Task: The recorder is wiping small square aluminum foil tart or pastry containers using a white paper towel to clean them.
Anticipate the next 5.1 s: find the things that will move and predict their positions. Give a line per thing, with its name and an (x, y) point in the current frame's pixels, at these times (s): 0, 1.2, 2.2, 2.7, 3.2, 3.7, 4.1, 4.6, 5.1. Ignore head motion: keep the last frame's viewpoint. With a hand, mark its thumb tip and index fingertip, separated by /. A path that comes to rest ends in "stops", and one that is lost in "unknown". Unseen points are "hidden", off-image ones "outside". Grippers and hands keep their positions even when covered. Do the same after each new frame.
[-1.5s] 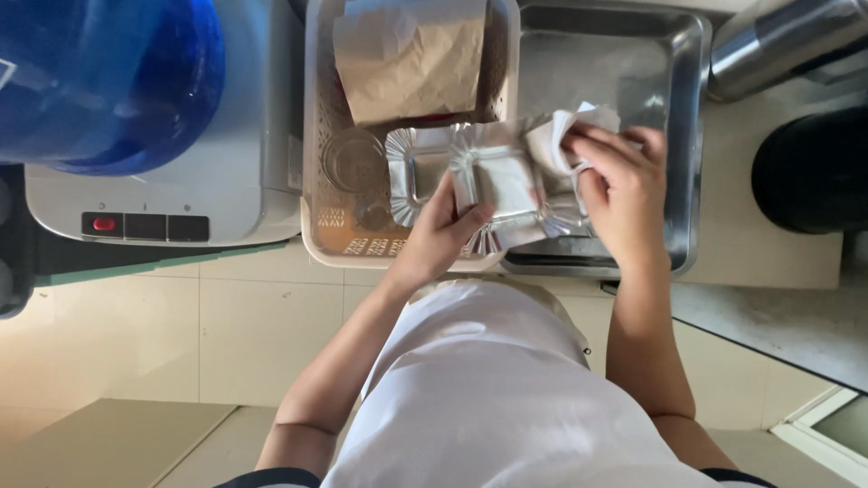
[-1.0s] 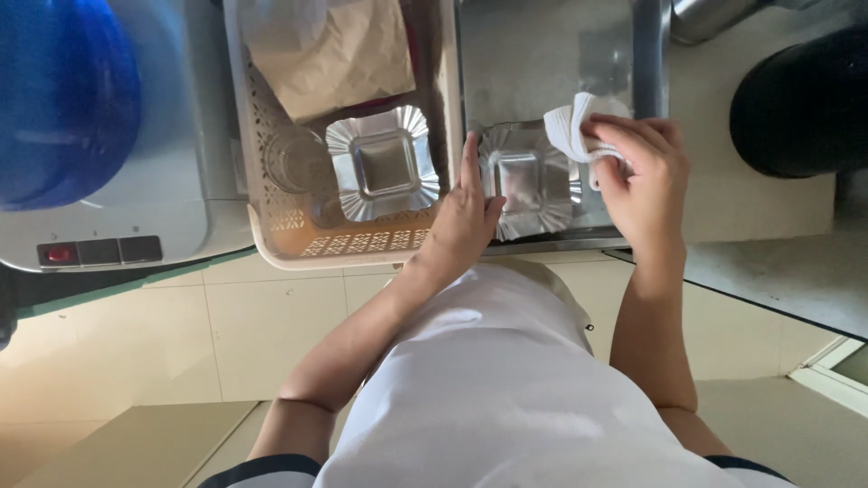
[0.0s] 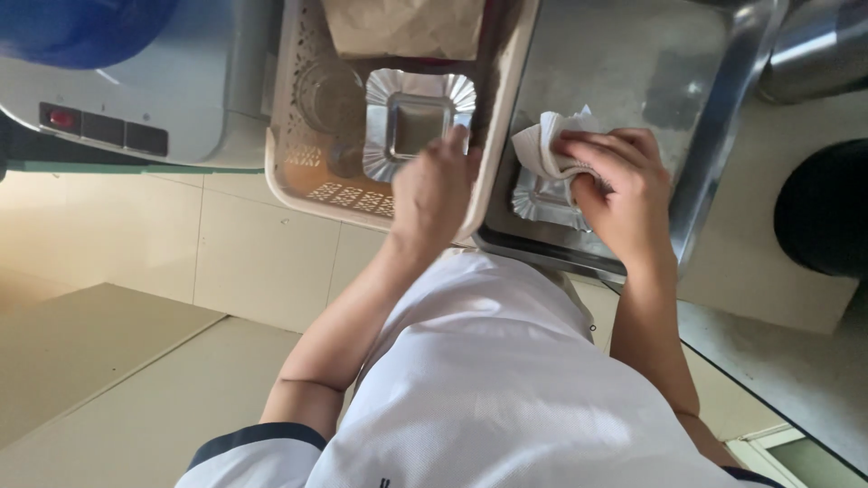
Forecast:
white paper towel: (553, 144) (485, 121) (542, 114) (567, 132) (571, 134) (566, 121) (577, 121) (609, 153) (603, 148)
square foil container: (418, 126) (430, 110) (531, 124) (579, 137) (576, 162) (546, 165) (542, 165) (575, 138) (572, 123)
left hand: (475, 151)/(460, 137) (414, 139)/(408, 141) (489, 163)/(495, 106) (519, 182)/(523, 96) (516, 192)/(513, 121) (500, 198)/(504, 110) (499, 197)/(506, 107) (506, 177)/(496, 108) (501, 165)/(491, 99)
right hand: (584, 174)/(564, 142) (505, 152)/(491, 123) (538, 172)/(526, 119) (564, 190)/(554, 148) (577, 178)/(570, 141) (565, 164)/(555, 123) (578, 164)/(571, 122) (614, 195)/(607, 159) (607, 192)/(592, 161)

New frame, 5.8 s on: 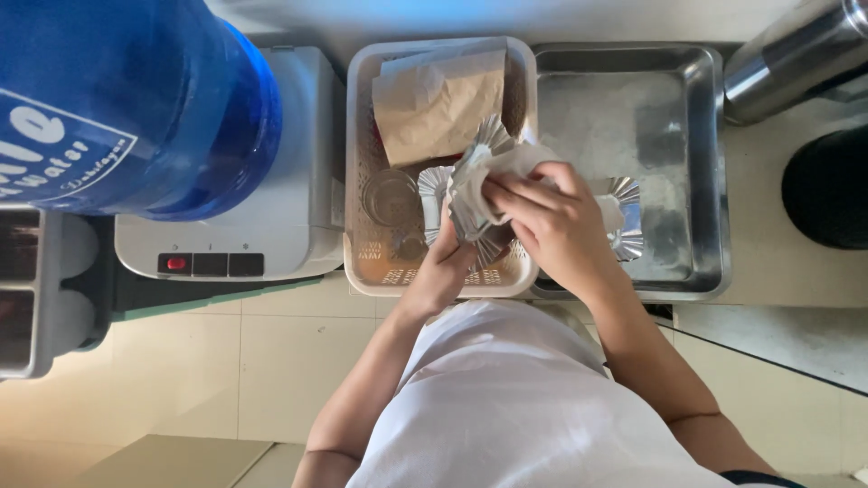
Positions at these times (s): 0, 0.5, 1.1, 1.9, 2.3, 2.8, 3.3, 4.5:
white paper towel: (491, 182) (624, 186) (699, 172) (584, 188) (518, 198) (515, 195) (524, 207) (506, 183)
square foil container: (481, 190) (585, 170) (621, 197) (588, 206) stops
square foil container: (435, 203) (435, 203) (435, 203) (435, 203) (459, 196) (456, 195) (459, 193) (516, 183)
left hand: (476, 246)/(464, 183) (520, 232)/(526, 186) (561, 219)/(537, 173) (487, 213)/(475, 219) (425, 218)/(411, 221) (427, 216)/(416, 221) (430, 214)/(418, 219) (492, 234)/(472, 179)
right hand: (513, 216)/(486, 184) (638, 215)/(618, 184) (716, 200)/(712, 167) (598, 194)/(592, 164) (534, 206)/(523, 179) (524, 194)/(522, 169) (531, 207)/(533, 181) (518, 225)/(499, 193)

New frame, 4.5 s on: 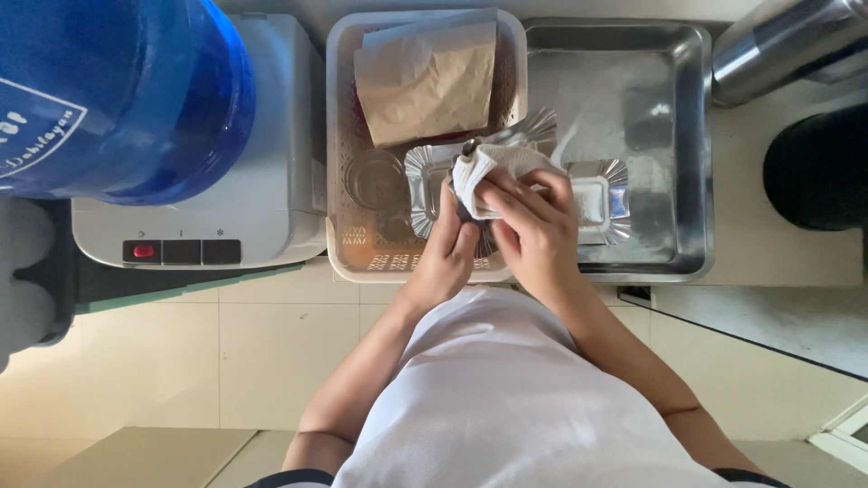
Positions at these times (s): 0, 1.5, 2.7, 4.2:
white paper towel: (488, 174) (473, 167) (578, 171) (499, 191)
square foil container: (499, 174) (473, 170) (592, 178) (470, 173)
left hand: (474, 225)/(454, 168) (447, 220)/(435, 166) (526, 216)/(539, 157) (437, 217)/(423, 174)
right hand: (500, 216)/(481, 183) (481, 212)/(457, 176) (580, 211)/(578, 172) (507, 232)/(486, 200)

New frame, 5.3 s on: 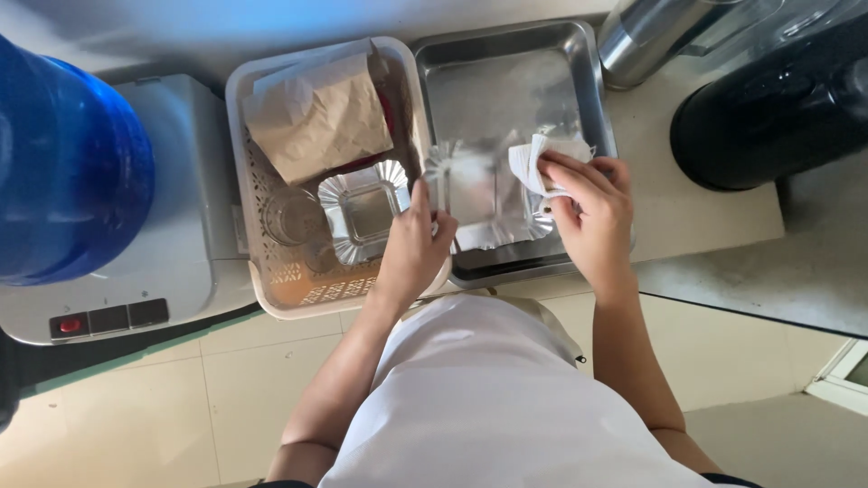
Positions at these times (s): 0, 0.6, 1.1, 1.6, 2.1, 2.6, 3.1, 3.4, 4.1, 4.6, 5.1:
white paper towel: (545, 163) (540, 155) (519, 161) (464, 179) (398, 207) (393, 202) (392, 196) (393, 196) (382, 195) (386, 200) (395, 186)
square foil container: (366, 211) (366, 211) (366, 211) (366, 211) (366, 211) (363, 207) (369, 204) (370, 203) (363, 193) (396, 198) (399, 194)
left hand: (444, 214)/(430, 192) (467, 232)/(427, 187) (466, 228)/(428, 201) (410, 214)/(383, 194) (342, 233)/(311, 214) (362, 228)/(348, 249) (359, 235)/(348, 242) (359, 232)/(345, 240) (346, 223)/(340, 220) (385, 231)/(371, 186) (382, 218)/(375, 173)
right hand: (559, 189)/(543, 163) (559, 179)/(543, 152) (541, 183)/(523, 157) (491, 200)/(471, 179) (428, 223)/(398, 206) (418, 222)/(391, 200) (413, 223)/(391, 196) (414, 221)/(391, 196) (408, 219)/(384, 194) (410, 237)/(380, 208) (416, 231)/(385, 200)

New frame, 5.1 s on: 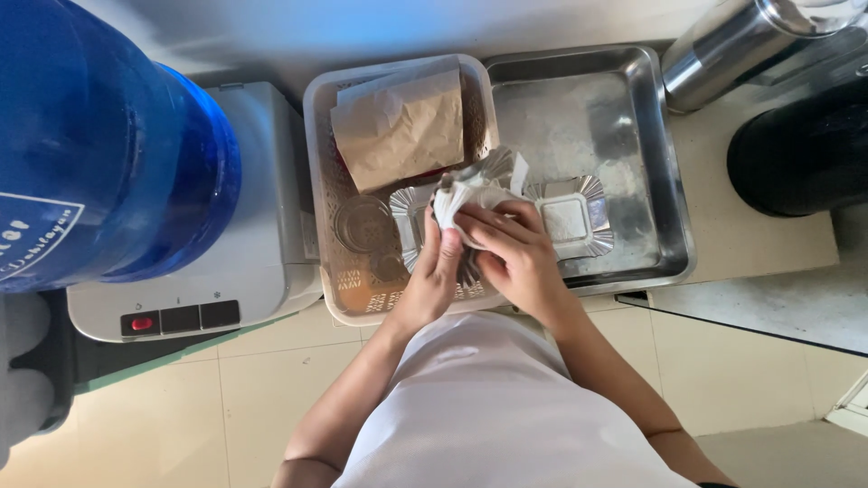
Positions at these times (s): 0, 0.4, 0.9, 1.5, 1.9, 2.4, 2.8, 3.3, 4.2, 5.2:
white paper towel: (469, 203) (494, 184) (461, 183) (412, 206) (437, 191) (493, 205) (522, 200) (480, 216) (486, 206) (556, 194)
square foil container: (477, 211) (484, 209) (455, 217) (412, 239) (422, 237) (477, 205) (519, 205) (465, 193) (439, 184) (496, 162)
left hand: (456, 233)/(445, 189) (457, 221)/(477, 215) (431, 236)/(435, 203) (387, 257)/(387, 220) (387, 254)/(392, 214) (442, 225)/(459, 203) (479, 223)/(499, 196) (430, 227)/(448, 201) (392, 217)/(410, 188) (462, 187)/(471, 174)
right hand: (485, 248)/(461, 217) (503, 214)/(495, 191) (481, 214)/(459, 186) (434, 239)/(405, 210) (460, 219)/(436, 186) (518, 234)/(504, 206) (526, 248)/(518, 210) (502, 248)/(478, 221) (506, 235)/(486, 210) (565, 225)/(550, 202)

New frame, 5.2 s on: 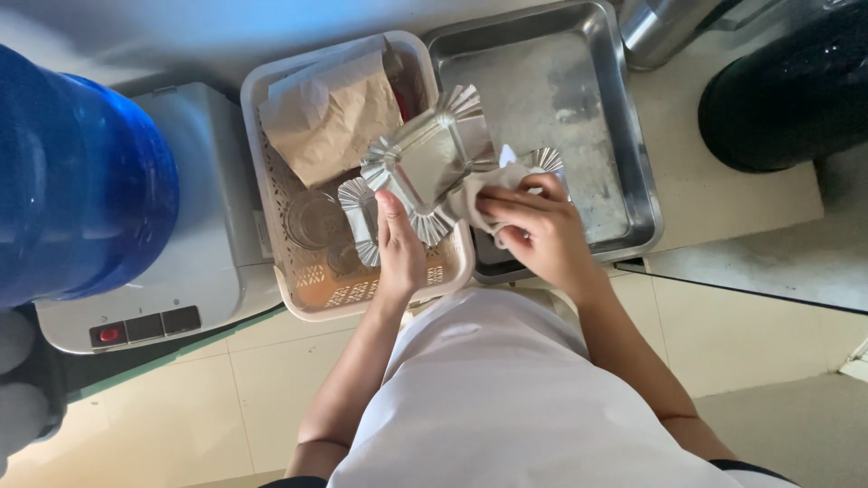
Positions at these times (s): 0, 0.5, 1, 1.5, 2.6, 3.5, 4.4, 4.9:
white paper towel: (488, 194) (552, 171) (542, 178) (504, 180) (364, 251) (399, 212) (405, 191) (375, 195)
square foil container: (431, 163) (497, 200) (517, 198) (513, 205) stops
square foil container: (364, 220) (364, 220) (364, 220) (364, 220) (387, 217) (434, 195) (427, 225) (404, 230)
left hand: (398, 193)/(412, 175) (472, 203)/(455, 186) (488, 221)/(471, 180) (489, 232)/(467, 209) (341, 263)/(333, 262) (382, 248)/(360, 195) (398, 267)/(367, 209) (377, 282)/(327, 226)
right hand: (503, 224)/(481, 203) (568, 190)/(558, 169) (557, 199)/(544, 176) (526, 199)/(505, 178) (391, 264)/(367, 251) (426, 244)/(393, 212) (428, 214)/(398, 189) (399, 220)/(368, 195)

